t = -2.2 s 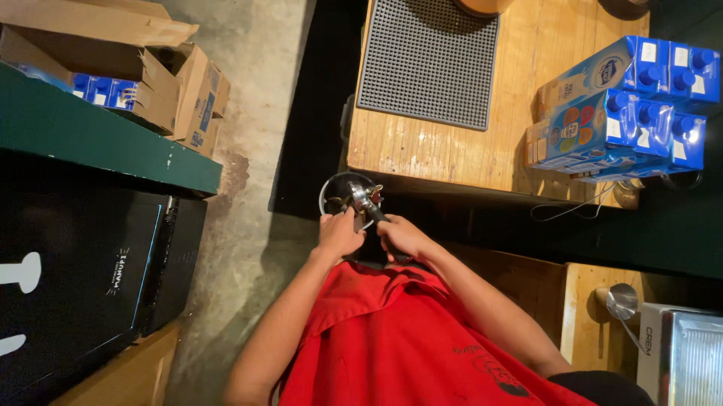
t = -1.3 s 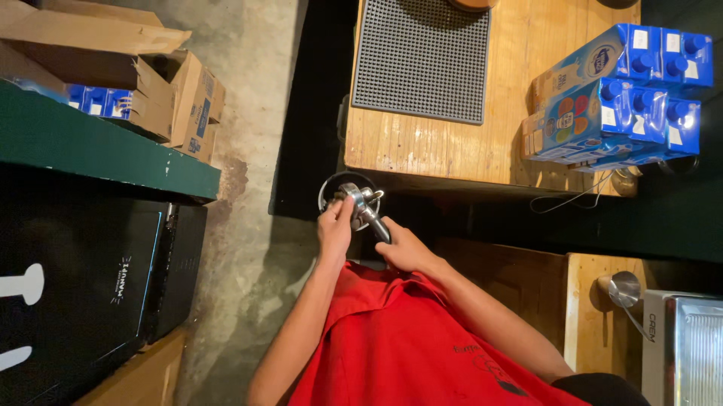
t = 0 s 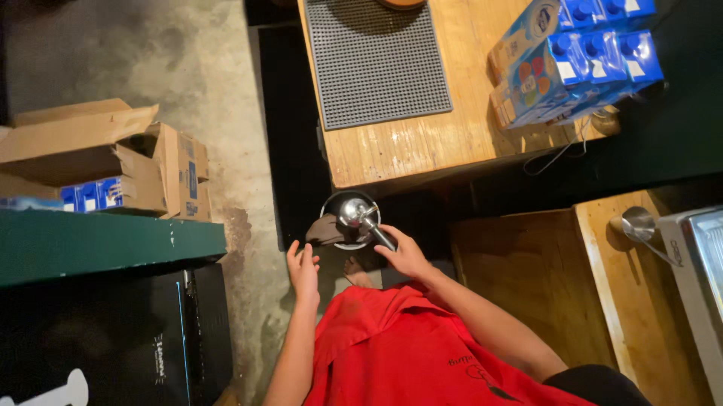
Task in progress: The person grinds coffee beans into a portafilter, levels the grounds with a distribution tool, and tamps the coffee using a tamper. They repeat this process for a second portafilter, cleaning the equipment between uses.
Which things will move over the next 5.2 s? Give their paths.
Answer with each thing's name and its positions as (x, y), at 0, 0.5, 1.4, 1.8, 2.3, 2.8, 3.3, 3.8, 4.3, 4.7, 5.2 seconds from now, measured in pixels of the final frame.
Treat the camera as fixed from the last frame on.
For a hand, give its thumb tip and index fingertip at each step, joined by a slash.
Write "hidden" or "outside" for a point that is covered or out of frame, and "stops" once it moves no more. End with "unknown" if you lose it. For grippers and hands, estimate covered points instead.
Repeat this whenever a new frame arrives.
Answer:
steel portafilter with black handle: (366, 222) (505, 293) outside outside outside outside outside outside outside outside outside
left hand: (308, 245)/(297, 243) (470, 269)/(476, 280) outside outside outside outside outside outside outside outside outside
right hand: (376, 246)/(378, 225) (511, 324)/(511, 320) outside outside outside outside outside outside outside outside outside

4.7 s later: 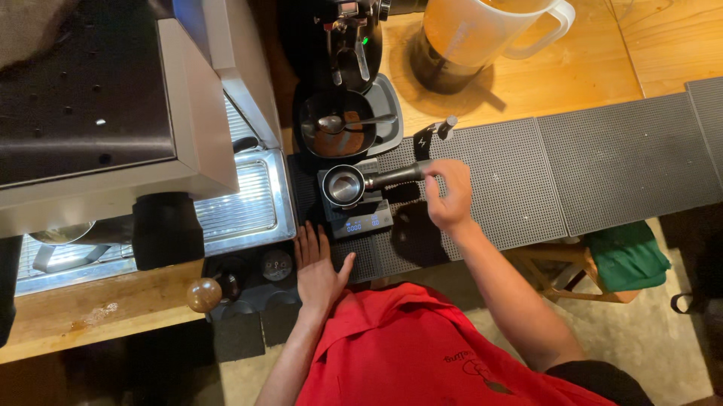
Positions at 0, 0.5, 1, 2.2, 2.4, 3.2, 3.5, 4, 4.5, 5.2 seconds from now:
steel portafilter with black handle: (374, 180) (371, 167) (355, 80) stops
black dosing ring with silver rim: (343, 185) (345, 155) (349, 42) stops
right hand: (425, 175)/(420, 171) (381, 166)/(406, 186) (356, 101)/(351, 109) (404, 221)/(407, 197) (402, 220)/(407, 196) (403, 223)/(408, 199) (405, 228)/(411, 202) (406, 227)/(411, 201) (402, 226)/(414, 195) unknown

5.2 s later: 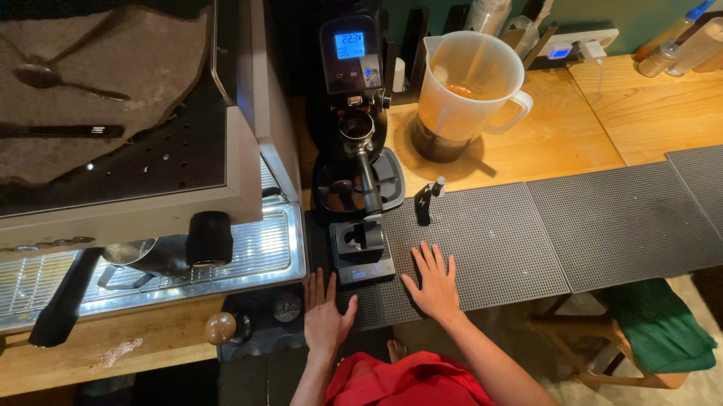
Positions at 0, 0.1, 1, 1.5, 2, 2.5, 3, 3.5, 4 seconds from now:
small steel pitcher: (150, 254) (150, 254) (150, 254) (150, 254) (150, 254) (150, 254) (150, 254) (141, 265) (8, 281)
left hand: (354, 296)/(332, 273) (355, 296)/(333, 273) (354, 296)/(333, 273) (355, 297)/(333, 274) (327, 324)/(319, 309) (125, 396)/(124, 383) (105, 303)/(97, 283) (119, 294)/(123, 285) (14, 306)/(23, 300)

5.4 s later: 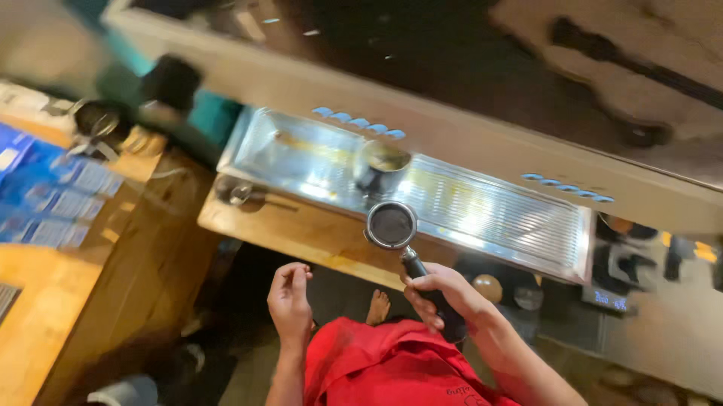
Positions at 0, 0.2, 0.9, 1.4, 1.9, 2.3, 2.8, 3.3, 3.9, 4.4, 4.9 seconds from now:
steel portafilter with black handle: (407, 253) (294, 284) outside outside outside outside outside outside (82, 404) outside outside
left hand: (298, 270)/(306, 270) (228, 308)/(233, 305) outside outside outside outside outside outside outside outside outside
right hand: (411, 285)/(414, 289) (315, 303)/(312, 306) outside/(140, 385) (130, 398)/(139, 381) (128, 399)/(140, 378) outside outside outside/(102, 398) (126, 397)/(111, 382) outside outside

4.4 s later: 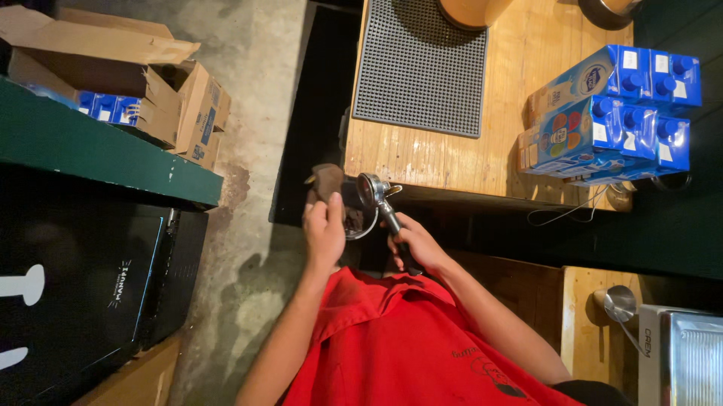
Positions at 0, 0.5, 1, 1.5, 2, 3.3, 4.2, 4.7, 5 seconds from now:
steel portafilter with black handle: (382, 205) (377, 207) (380, 206) (371, 207) (362, 219) (380, 211) (364, 222) (377, 235) (434, 276)
brown cleaning cloth: (327, 183) (337, 190) (359, 198) (344, 212) (318, 218) (345, 194) (316, 212) (339, 215) (339, 215)
left hand: (334, 195)/(333, 221) (364, 199)/(364, 194) (371, 227)/(371, 188) (352, 219)/(343, 223) (307, 211)/(302, 222) (347, 205)/(348, 195) (296, 204)/(303, 211) (294, 217)/(294, 209) (380, 250)/(397, 237)
right hand: (394, 239)/(381, 226) (381, 231)/(377, 232) (391, 224)/(381, 225) (381, 235)/(379, 217) (375, 243)/(373, 220) (390, 238)/(382, 233) (377, 247)/(375, 223) (378, 272)/(371, 255) (428, 302)/(427, 295)

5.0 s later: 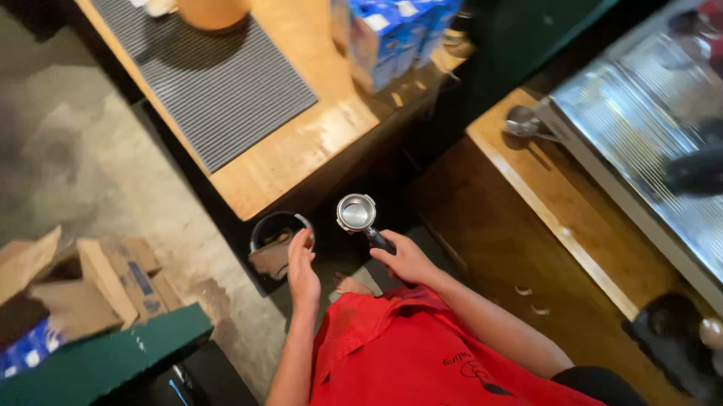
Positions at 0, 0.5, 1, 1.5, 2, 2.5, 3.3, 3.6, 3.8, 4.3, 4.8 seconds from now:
steel portafilter with black handle: (367, 228) (560, 316) outside outside outside outside outside stops
left hand: (306, 253)/(309, 232) (552, 311)/(561, 281) outside outside outside outside outside outside stops
right hand: (373, 252)/(371, 247) (587, 354)/(582, 338) outside outside outside outside outside outside stops

